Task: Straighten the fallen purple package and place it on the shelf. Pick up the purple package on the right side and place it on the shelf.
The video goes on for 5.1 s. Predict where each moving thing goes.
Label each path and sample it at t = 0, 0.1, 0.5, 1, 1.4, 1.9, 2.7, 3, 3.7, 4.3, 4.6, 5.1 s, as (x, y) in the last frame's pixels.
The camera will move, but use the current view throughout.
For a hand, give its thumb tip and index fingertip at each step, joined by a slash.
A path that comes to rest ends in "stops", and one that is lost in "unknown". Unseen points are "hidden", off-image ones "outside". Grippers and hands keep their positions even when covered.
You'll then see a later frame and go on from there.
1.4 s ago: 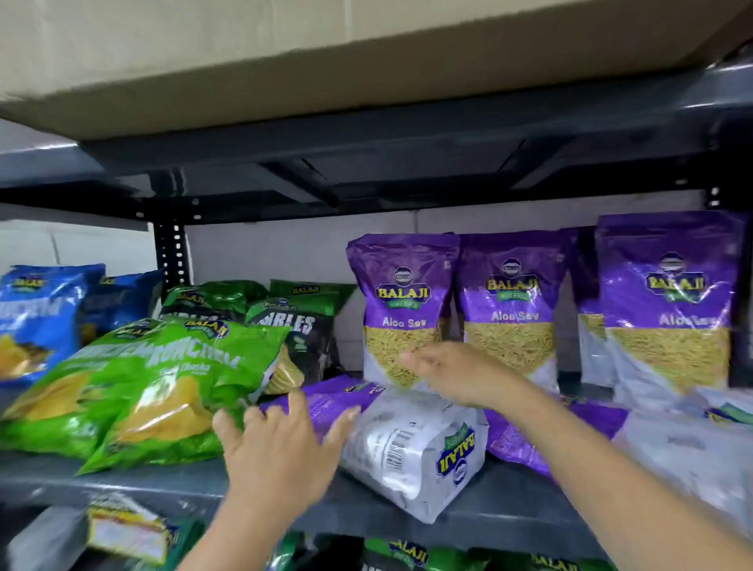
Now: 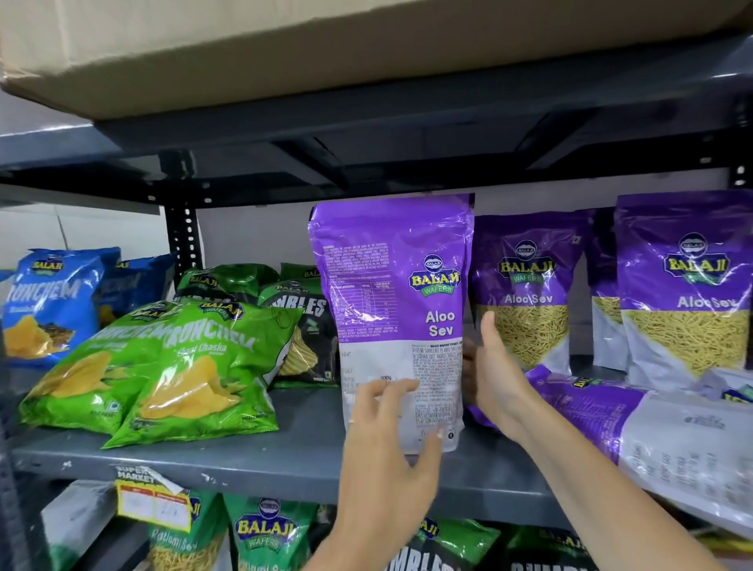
purple Aloo Sev pouch: (635, 433) (635, 433) (635, 433) (635, 433) (635, 433) (658, 441) (598, 331) (590, 324) (619, 333) (564, 329) (555, 325) (545, 327)
left hand: (439, 431)/(422, 380) (457, 435)/(428, 384) (440, 397)/(379, 368) (378, 383)/(377, 362) (375, 371)/(313, 322) (559, 442)/(648, 403) (535, 300)/(551, 292) (577, 412)/(601, 371) (617, 420)/(580, 405) (532, 397)/(504, 363) (518, 389)/(479, 345) (735, 368)/(726, 346)
right hand: (480, 315)/(427, 344) (475, 319)/(431, 357) (429, 370)/(456, 321) (398, 382)/(437, 342) (487, 380)/(497, 293) (651, 400)/(665, 409) (622, 352)/(673, 344) (632, 342)/(678, 342) (647, 367)/(654, 340) (595, 410)/(593, 356) (575, 406)/(588, 355) outside

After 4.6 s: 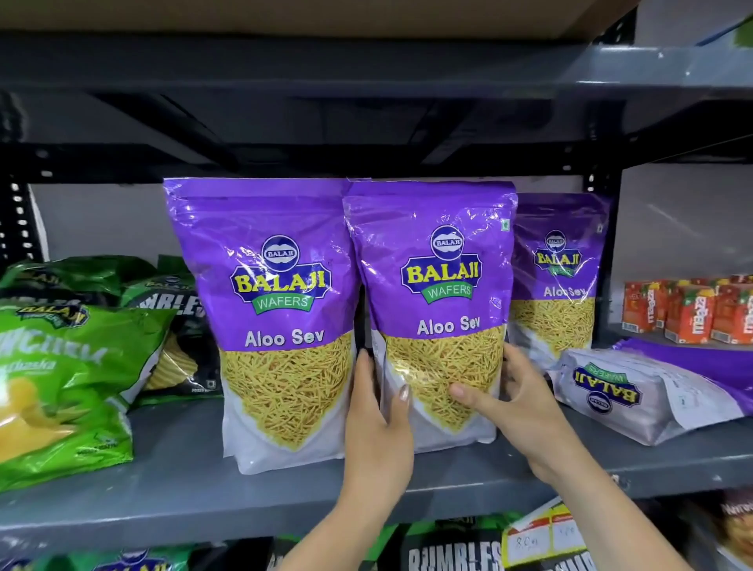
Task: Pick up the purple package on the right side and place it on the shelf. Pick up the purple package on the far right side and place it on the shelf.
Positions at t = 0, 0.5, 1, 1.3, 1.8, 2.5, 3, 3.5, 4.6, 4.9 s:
purple Aloo Sev pouch: (665, 389) (665, 389) (706, 379) (708, 353) (716, 302) (627, 306) (650, 308) (609, 308) (596, 307) (596, 307)
left hand: (404, 384)/(368, 341) (579, 350)/(573, 330) (610, 359)/(595, 381) (627, 392)/(586, 348) (644, 422)/(599, 322) (683, 433)/(653, 339) (750, 379)/(626, 331) (587, 343)/(570, 329) (458, 446)/(409, 360) (466, 453)/(411, 360)
right hand: (453, 397)/(468, 345) (690, 357)/(738, 353) (711, 385)/(719, 383) (722, 398)/outside (720, 398)/outside (729, 311)/(659, 320) (657, 367)/(639, 327) (617, 380)/(630, 335) (459, 408)/(488, 343) (455, 419)/(504, 343)

